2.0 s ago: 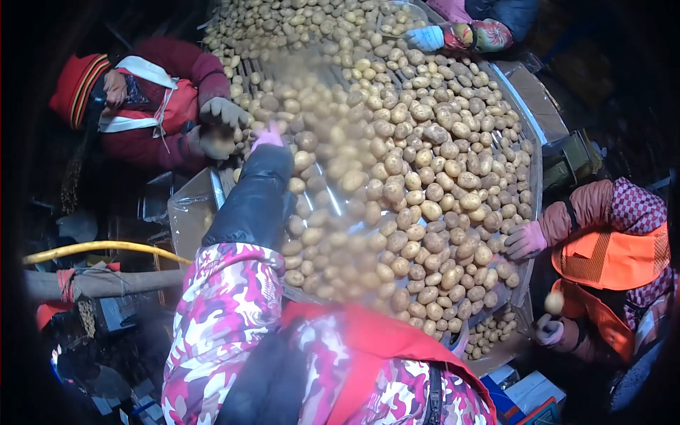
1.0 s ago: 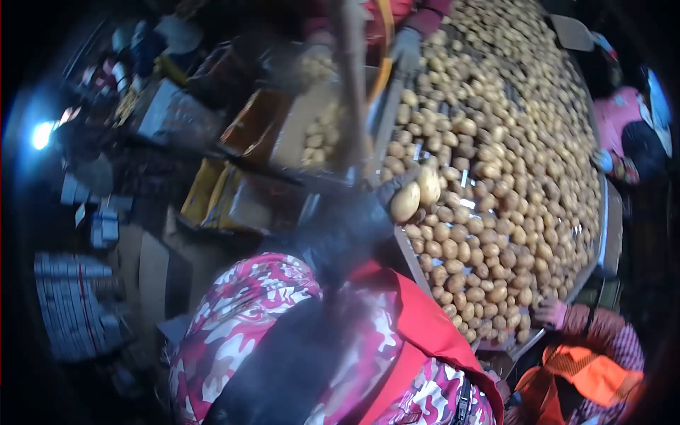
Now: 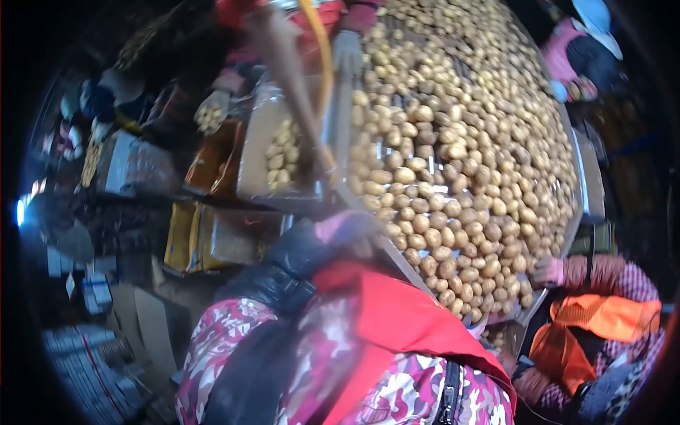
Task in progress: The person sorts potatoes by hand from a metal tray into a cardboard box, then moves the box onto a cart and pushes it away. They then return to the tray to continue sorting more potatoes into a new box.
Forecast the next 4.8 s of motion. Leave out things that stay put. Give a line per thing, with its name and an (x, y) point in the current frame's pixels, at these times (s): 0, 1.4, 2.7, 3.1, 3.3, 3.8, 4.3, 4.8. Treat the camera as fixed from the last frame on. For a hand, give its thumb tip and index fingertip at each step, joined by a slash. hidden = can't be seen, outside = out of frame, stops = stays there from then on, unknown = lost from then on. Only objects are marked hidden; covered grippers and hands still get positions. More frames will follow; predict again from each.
open cardboard box of potatoes: (499, 342) (499, 342) (499, 342) (494, 354) (486, 355) (484, 350) (484, 350) (466, 347)
clear plastic box liner: (502, 354) (502, 354) (502, 354) (484, 361) (461, 350) (475, 335) (452, 340) (168, 422)
left hand: (365, 215)/(376, 223) (455, 124)/(455, 114) (406, 287)/(403, 297) (437, 345)/(431, 342) (436, 339)/(437, 334) (470, 377)/(478, 368) (442, 380)/(434, 374) (416, 360)/(412, 361)

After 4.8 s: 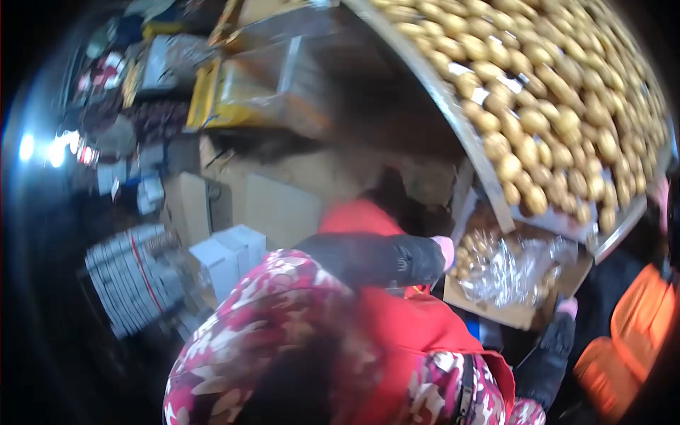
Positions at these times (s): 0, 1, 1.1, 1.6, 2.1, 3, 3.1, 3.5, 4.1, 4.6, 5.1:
open cardboard box of potatoes: (512, 270) (311, 217) (287, 219) (246, 233) (197, 284) (169, 296) (173, 290) (177, 296) (181, 295) (205, 274) (171, 285)
left hand: (443, 262)/(439, 262) (282, 251)/(285, 251) (270, 264)/(274, 262) (261, 277)/(267, 280) (219, 313)/(224, 314) (178, 313)/(179, 315) (181, 306)/(182, 307) (188, 304)/(189, 304) (194, 315)/(196, 317) (202, 315)/(197, 315) (179, 264)/(179, 260)
right hand: (559, 292)/(562, 298) (390, 193)/(410, 185) (347, 172)/(363, 163) (260, 169)/(268, 156) (186, 217)/(190, 214) (166, 255)/(169, 252) (169, 247)/(173, 244) (167, 260)/(171, 258) (181, 263)/(188, 259) (238, 249)/(248, 247) (271, 191)/(279, 186)

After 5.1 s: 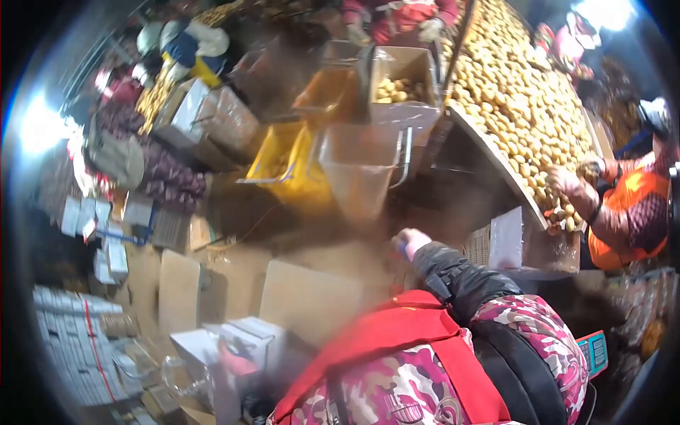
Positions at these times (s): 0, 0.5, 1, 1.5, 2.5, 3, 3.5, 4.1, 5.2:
large oval brown potato: hidden hidden hidden hidden hidden (508, 100) (508, 96) (436, 113) hidden
left hand: (225, 342)/(222, 336) (368, 251)/(361, 243) (451, 198)/(447, 188) (467, 100)/(471, 89) (464, 106)/(469, 112) (431, 95)/(432, 97) (487, 94)/(491, 101) (425, 97)/(436, 104) (480, 116)/(481, 104)
right hand: (398, 242)/(401, 239) (512, 196)/(524, 180) (515, 193)/(524, 176) (516, 193)/(524, 174) (517, 191)/(520, 178) (506, 109)/(512, 95) (510, 100)/(503, 89) (498, 130)/(496, 116) (530, 116)/(536, 108)

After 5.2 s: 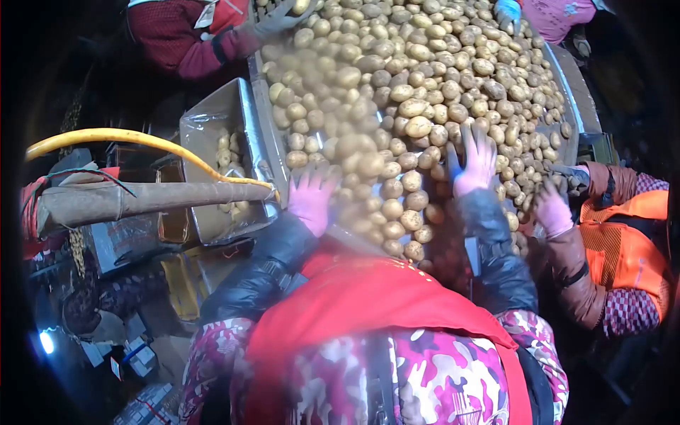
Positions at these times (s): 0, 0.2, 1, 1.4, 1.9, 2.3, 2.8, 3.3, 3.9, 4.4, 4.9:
small yellow potato: hidden hidden hidden hidden hidden hidden (330, 195) (319, 227) (314, 235) (303, 249) (312, 253)
left hand: (341, 198)/(337, 172) (342, 197)/(337, 172) (355, 201)/(347, 170) (324, 167)/(324, 149) (318, 156)/(317, 138) (313, 155)/(313, 137) (334, 205)/(331, 184) (323, 221)/(335, 212) (316, 229)/(325, 212) (298, 232)/(313, 225) (311, 234)/(331, 223)
right hand: (443, 149)/(458, 126) (403, 116)/(419, 87) (436, 148)/(449, 123) (397, 197)/(399, 167) (440, 177)/(449, 157) (489, 171)/(500, 158) (368, 184)/(360, 162) (445, 223)/(457, 200) (445, 177)/(453, 157) (406, 215)/(402, 190) (386, 248)/(383, 228)

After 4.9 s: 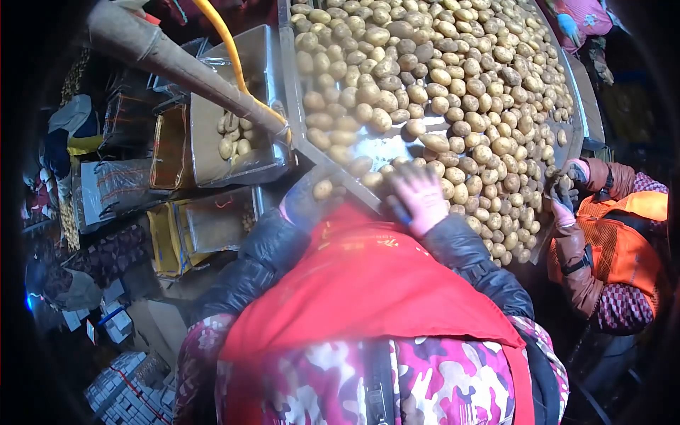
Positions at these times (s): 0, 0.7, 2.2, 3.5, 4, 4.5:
small yellow potato: (323, 189) (320, 185) (337, 166) hidden (277, 203) hidden
left hand: (327, 166)/(348, 159) (322, 174)/(337, 164) (343, 143)/(355, 147) (231, 218)/(244, 211) (268, 183)/(285, 173) (163, 107)/(152, 95)
right hand: (399, 199)/(398, 177) (365, 83)/(370, 59) (400, 102)/(362, 106) (316, 172)/(309, 170) (392, 158)/(389, 136) (391, 189)/(389, 159)

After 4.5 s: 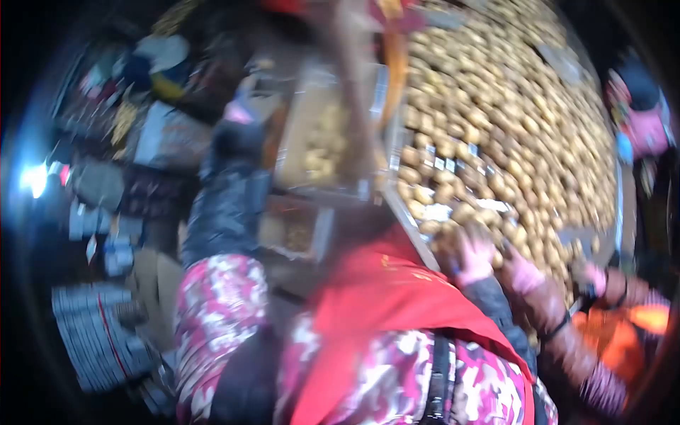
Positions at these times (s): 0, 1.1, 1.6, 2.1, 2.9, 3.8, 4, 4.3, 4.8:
left hand: (279, 100)/(271, 83) (431, 206)/(451, 188) (432, 207)/(448, 188) (431, 205)/(447, 186) (442, 196)/(450, 194) (441, 214)/(444, 219) (438, 220)/(444, 219) (435, 230)/(450, 219) (451, 205)/(458, 210)
right hand: (448, 253)/(456, 228) (516, 203)/(532, 181) (476, 225)/(487, 208) (484, 178)/(490, 158) (487, 187)/(490, 170) (518, 201)/(536, 181) (501, 239)/(513, 220) (514, 232)/(517, 224) (497, 174)/(502, 165)

